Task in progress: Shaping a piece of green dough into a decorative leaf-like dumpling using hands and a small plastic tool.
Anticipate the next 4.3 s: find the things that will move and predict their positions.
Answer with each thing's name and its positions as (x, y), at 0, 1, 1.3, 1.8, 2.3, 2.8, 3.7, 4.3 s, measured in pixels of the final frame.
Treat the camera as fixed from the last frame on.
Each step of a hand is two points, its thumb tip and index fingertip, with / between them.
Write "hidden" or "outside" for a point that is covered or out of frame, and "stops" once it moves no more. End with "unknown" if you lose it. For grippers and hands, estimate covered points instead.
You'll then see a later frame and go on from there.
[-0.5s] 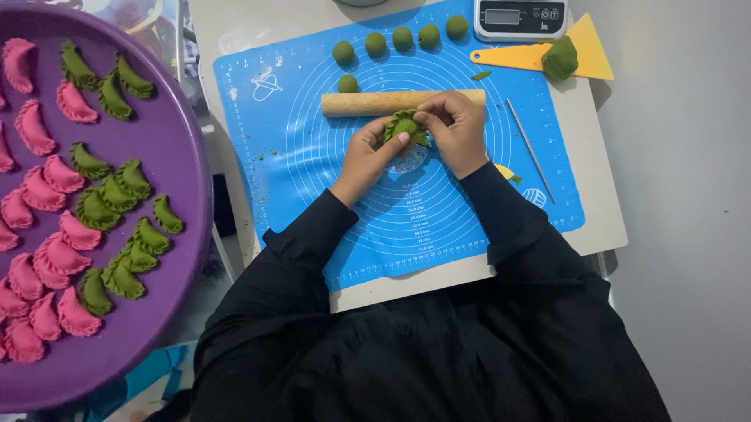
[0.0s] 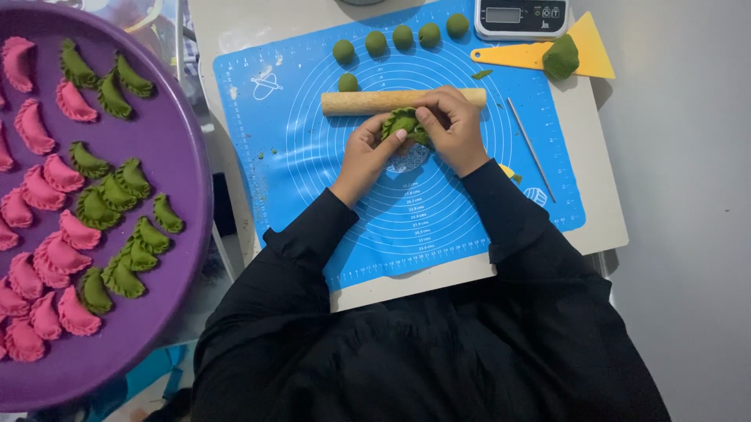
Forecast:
right hand: (418, 101)/(410, 103) (418, 103)/(415, 119) (419, 102)/(415, 115) (415, 106)/(413, 106) (411, 108)/(407, 113) (413, 107)/(412, 118) (411, 109)/(405, 107) (419, 109)/(416, 108)

